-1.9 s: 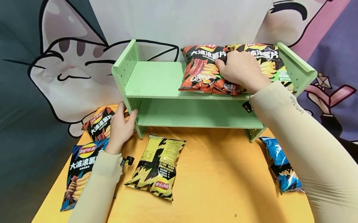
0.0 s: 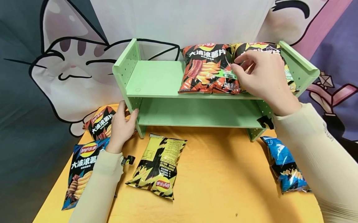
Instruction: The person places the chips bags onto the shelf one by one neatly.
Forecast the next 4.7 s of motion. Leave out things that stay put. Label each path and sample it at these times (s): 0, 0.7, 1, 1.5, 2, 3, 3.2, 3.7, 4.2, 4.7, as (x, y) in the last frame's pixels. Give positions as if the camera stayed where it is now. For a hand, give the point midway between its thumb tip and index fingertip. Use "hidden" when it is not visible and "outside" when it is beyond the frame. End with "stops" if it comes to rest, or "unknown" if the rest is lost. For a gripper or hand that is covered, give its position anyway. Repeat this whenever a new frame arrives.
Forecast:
left hand: (133, 104) (133, 104) (133, 104) (133, 104) (133, 103) (133, 103) (133, 103) (136, 113) (146, 146) (168, 185)
right hand: (234, 63) (265, 81) (274, 95) (281, 110) (279, 110) (264, 123) stops

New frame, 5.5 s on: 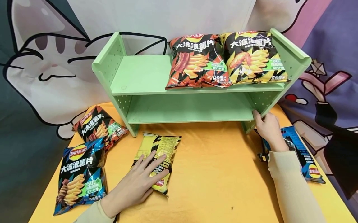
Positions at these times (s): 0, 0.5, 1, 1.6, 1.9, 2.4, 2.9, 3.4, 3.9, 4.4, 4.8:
yellow and black chips bag: (155, 163) (166, 163) (168, 162) (180, 164) (184, 164) (186, 161) stops
left hand: (160, 179) (155, 172) (146, 164) (162, 151) (167, 150) (173, 146) (169, 143) (164, 142) (156, 145) (167, 171) (174, 184)

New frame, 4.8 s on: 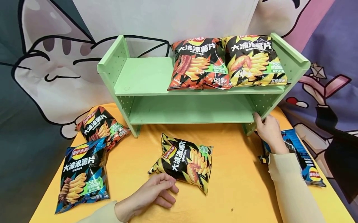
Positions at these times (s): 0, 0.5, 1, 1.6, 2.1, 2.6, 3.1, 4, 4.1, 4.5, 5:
yellow and black chips bag: (184, 161) (185, 160) (191, 158) (198, 156) (206, 161) (208, 162) (205, 164) (188, 162) (185, 160) (173, 153) (154, 138)
left hand: (174, 184) (169, 174) (174, 154) (189, 149) (198, 152) (198, 154) (196, 156) (177, 155) (175, 155) (161, 151) (132, 140)

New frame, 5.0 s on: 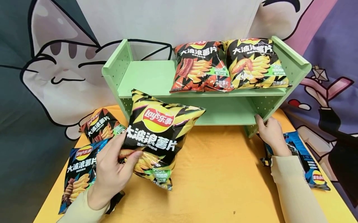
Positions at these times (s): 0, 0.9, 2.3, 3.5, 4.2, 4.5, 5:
yellow and black chips bag: (156, 138) (128, 77) (139, 59) (148, 69) stops
left hand: (135, 141) (109, 74) (127, 44) (133, 58) (131, 56) (131, 59) (122, 68)

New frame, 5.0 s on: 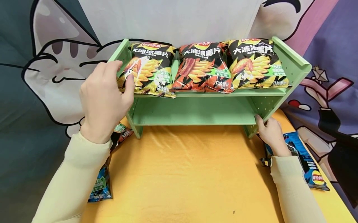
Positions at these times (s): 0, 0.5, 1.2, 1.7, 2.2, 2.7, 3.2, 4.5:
blue and black chips bag: (100, 185) (100, 185) (100, 185) (100, 185) (100, 185) (97, 171) (97, 169) (130, 163)
left hand: (124, 68) (112, 98) (102, 137) (90, 151) (82, 158) (77, 162) (73, 165) (104, 158)

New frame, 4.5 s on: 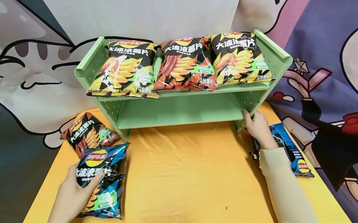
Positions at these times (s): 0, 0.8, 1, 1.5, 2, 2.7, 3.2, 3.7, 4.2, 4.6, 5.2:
blue and black chips bag: (100, 181) (154, 165) (162, 161) (167, 160) (167, 161) (162, 163) (158, 167) (153, 156) (146, 128) (144, 115) (144, 110)
left hand: (87, 166) (150, 148) (160, 145) (164, 143) (157, 150) (158, 159) (155, 161) (148, 150) (141, 127) (139, 113) (134, 102)

